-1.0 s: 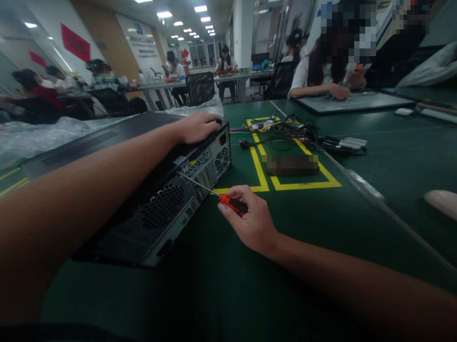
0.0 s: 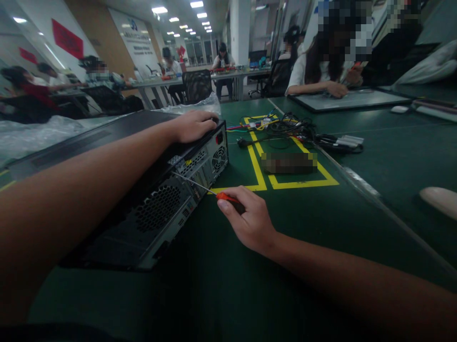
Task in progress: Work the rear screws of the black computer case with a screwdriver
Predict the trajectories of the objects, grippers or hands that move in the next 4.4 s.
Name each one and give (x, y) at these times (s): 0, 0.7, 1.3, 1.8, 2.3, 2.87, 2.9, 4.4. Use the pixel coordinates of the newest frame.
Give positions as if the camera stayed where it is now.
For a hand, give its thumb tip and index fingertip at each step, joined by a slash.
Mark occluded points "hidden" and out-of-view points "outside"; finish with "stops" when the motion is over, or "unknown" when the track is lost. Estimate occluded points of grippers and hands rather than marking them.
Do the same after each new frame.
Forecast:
right hand: (216, 201)/(216, 200) (216, 204)/(220, 200) (216, 204)/(220, 200) (216, 203)/(220, 200) (214, 206)/(219, 199) (212, 205)/(217, 200) (212, 205)/(217, 200) (208, 207)/(213, 199)

